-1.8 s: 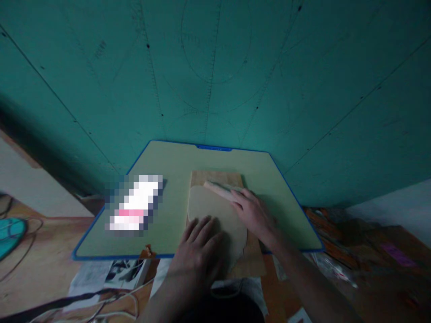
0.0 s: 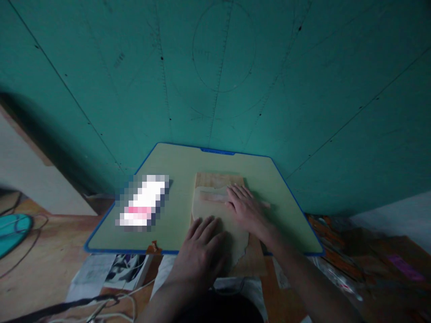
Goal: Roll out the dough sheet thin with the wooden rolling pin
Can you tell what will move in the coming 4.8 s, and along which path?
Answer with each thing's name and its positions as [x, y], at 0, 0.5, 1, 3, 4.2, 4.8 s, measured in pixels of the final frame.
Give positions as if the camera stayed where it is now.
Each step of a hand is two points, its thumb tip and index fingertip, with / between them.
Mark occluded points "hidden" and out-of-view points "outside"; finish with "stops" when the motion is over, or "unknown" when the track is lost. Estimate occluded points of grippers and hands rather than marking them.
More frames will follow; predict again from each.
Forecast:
wooden rolling pin: [236, 200] [232, 192] [231, 182] hidden [264, 194] [217, 201]
left hand: [217, 253]/[227, 235] [218, 253]/[228, 234] [224, 253]/[228, 233] [220, 181]/[210, 189] [214, 228]/[215, 212] [212, 229]/[196, 204]
right hand: [227, 201]/[223, 189] [220, 194]/[222, 182] [222, 179]/[222, 176] unknown

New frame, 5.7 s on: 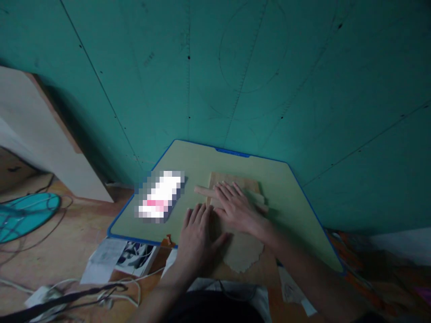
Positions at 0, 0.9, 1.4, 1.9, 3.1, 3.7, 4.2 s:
wooden rolling pin: [231, 199] [228, 188] [229, 196] [237, 180] [233, 196] [232, 197] [228, 192]
left hand: [225, 233]/[213, 207] [225, 232]/[212, 205] [225, 232]/[213, 207] [228, 221]/[216, 199] [221, 225]/[207, 202] [220, 224]/[208, 203] [216, 223]/[206, 199]
right hand: [213, 204]/[213, 186] [215, 182]/[217, 170] [210, 204]/[211, 185] [225, 177]/[224, 177] [219, 200]/[216, 191] [210, 207]/[213, 187] [209, 196]/[210, 181]

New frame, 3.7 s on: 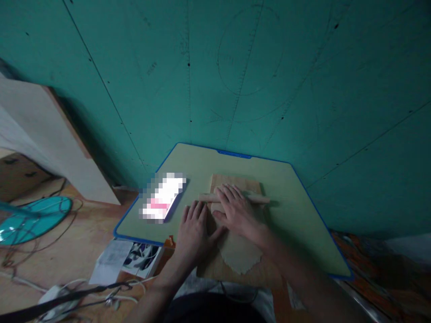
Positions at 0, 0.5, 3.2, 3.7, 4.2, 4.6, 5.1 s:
wooden rolling pin: [234, 198] [230, 193] [271, 198] [269, 197] [269, 199] [243, 211] [240, 189]
right hand: [212, 208]/[215, 188] [211, 197]/[212, 183] [261, 197]/[258, 187] [260, 197]/[257, 188] [260, 198]/[257, 189] [235, 214]/[231, 208] [226, 183]/[230, 173]

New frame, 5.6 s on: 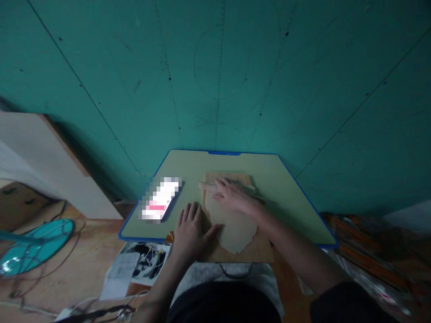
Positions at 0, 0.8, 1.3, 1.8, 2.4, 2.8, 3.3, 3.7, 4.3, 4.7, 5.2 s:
wooden rolling pin: [230, 192] [235, 208] [212, 207] [211, 199] [220, 210] [228, 223] [226, 217] [230, 214] stops
left hand: [218, 224]/[202, 207] [203, 216]/[197, 202] [182, 205]/[188, 209] [184, 207]/[188, 210] [196, 217]/[199, 208] [194, 228]/[195, 227] [191, 213]/[194, 214] [168, 191]/[169, 182] [151, 188]/[157, 186] [145, 199]/[151, 199] [145, 200]/[149, 203]
right hand: [213, 196]/[212, 182] [229, 211]/[214, 204] [204, 218]/[194, 214] [206, 206]/[192, 202] [247, 213]/[235, 201] [262, 231]/[251, 216] [251, 221]/[247, 207] [255, 225]/[250, 214] [256, 224]/[249, 215] stops

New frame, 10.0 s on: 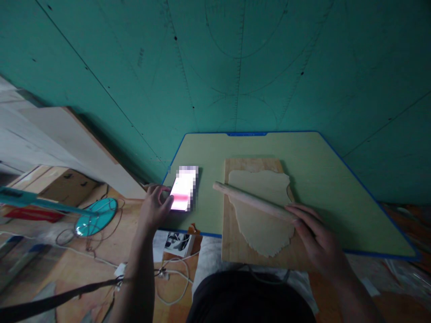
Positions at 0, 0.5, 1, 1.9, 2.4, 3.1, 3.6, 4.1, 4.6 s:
wooden rolling pin: [255, 201] [255, 201] [254, 201] [254, 201] [257, 202] [269, 219] [270, 216] [265, 218] [279, 231]
left hand: [171, 195]/[170, 192] [172, 195]/[170, 192] [172, 194]/[170, 192] [170, 191]/[170, 192] [211, 194]/[213, 186] [241, 224]/[247, 215] [240, 235]/[246, 210] [236, 250]/[245, 224] [246, 285]/[278, 273]
right hand: [295, 220]/[284, 209] [295, 220]/[284, 209] [294, 220]/[283, 209] [295, 220]/[284, 209] [297, 217]/[289, 209] [320, 233]/[302, 220] [308, 221]/[297, 199] [309, 217]/[287, 191] [311, 222]/[289, 195]

